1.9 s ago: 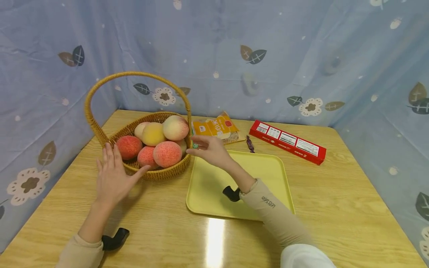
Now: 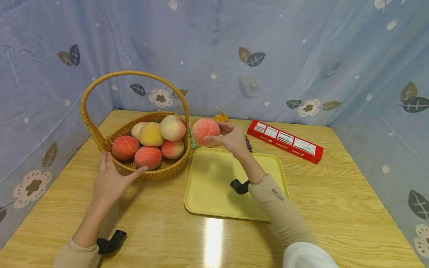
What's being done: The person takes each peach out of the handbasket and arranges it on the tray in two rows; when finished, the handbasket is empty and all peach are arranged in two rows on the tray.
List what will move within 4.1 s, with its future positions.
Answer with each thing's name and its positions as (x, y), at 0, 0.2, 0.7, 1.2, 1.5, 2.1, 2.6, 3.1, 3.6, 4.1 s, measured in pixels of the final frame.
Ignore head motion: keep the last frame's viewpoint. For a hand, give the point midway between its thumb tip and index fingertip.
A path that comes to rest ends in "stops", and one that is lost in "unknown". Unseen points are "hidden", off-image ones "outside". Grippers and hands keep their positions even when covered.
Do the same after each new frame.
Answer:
pink peach: (205, 132) (216, 130) (215, 137) (205, 147) (203, 152) stops
right hand: (211, 131) (222, 128) (218, 136) (208, 145) (206, 151) (206, 152) (191, 136) (184, 132) (176, 128) (178, 129)

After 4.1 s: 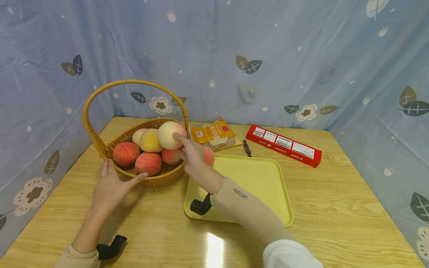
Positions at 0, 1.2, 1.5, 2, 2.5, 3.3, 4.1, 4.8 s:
cream peach with pink speckles: (172, 136) (230, 157) (230, 159) stops
right hand: (177, 135) (239, 155) (236, 156) (231, 158) (231, 156) (175, 143) (152, 138) (146, 133)

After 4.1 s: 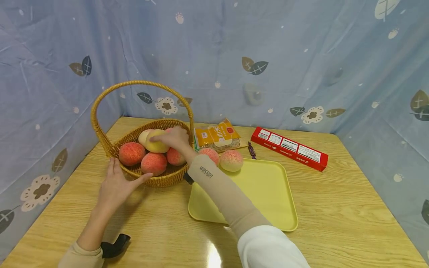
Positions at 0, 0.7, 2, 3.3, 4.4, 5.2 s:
yellow peach: (157, 141) (151, 137) (246, 151) (255, 166) stops
right hand: (158, 139) (152, 133) (254, 150) (260, 167) (177, 151) (172, 160)

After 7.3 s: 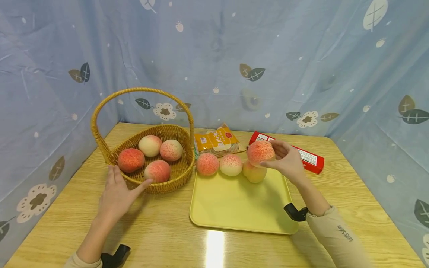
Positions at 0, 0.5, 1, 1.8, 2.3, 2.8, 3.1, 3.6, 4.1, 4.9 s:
red and cream speckled peach: (261, 154) (282, 164) (277, 170) stops
pink and cream peach: (158, 172) (158, 172) (158, 172) (158, 172) (158, 172) (158, 172) (157, 172) (157, 172) (155, 168) (194, 164)
right hand: (267, 153) (287, 163) (280, 168) (278, 156) (223, 161) (168, 163) (158, 168) (157, 174) (154, 167) (197, 161)

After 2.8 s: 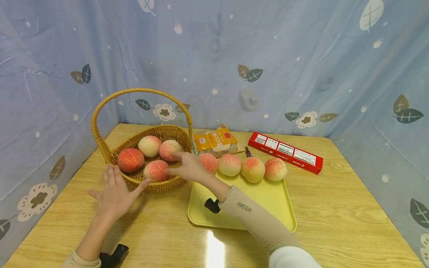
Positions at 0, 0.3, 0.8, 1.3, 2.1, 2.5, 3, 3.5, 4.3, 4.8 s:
pink and cream peach: (156, 171) (155, 171) (155, 171) (153, 167) (192, 163) (205, 180) (205, 192) (204, 195) stops
right hand: (167, 163) (157, 168) (156, 174) (153, 167) (195, 160) (207, 176) (205, 191) (204, 192) (184, 153) (169, 148)

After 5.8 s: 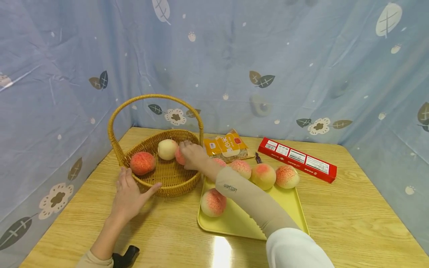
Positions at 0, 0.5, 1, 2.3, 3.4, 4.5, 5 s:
pink speckled peach: (184, 155) (190, 153) (223, 163) (240, 199) (238, 197) (238, 197) (238, 201)
right hand: (183, 156) (191, 153) (227, 162) (243, 199) (239, 197) (238, 199) (237, 194)

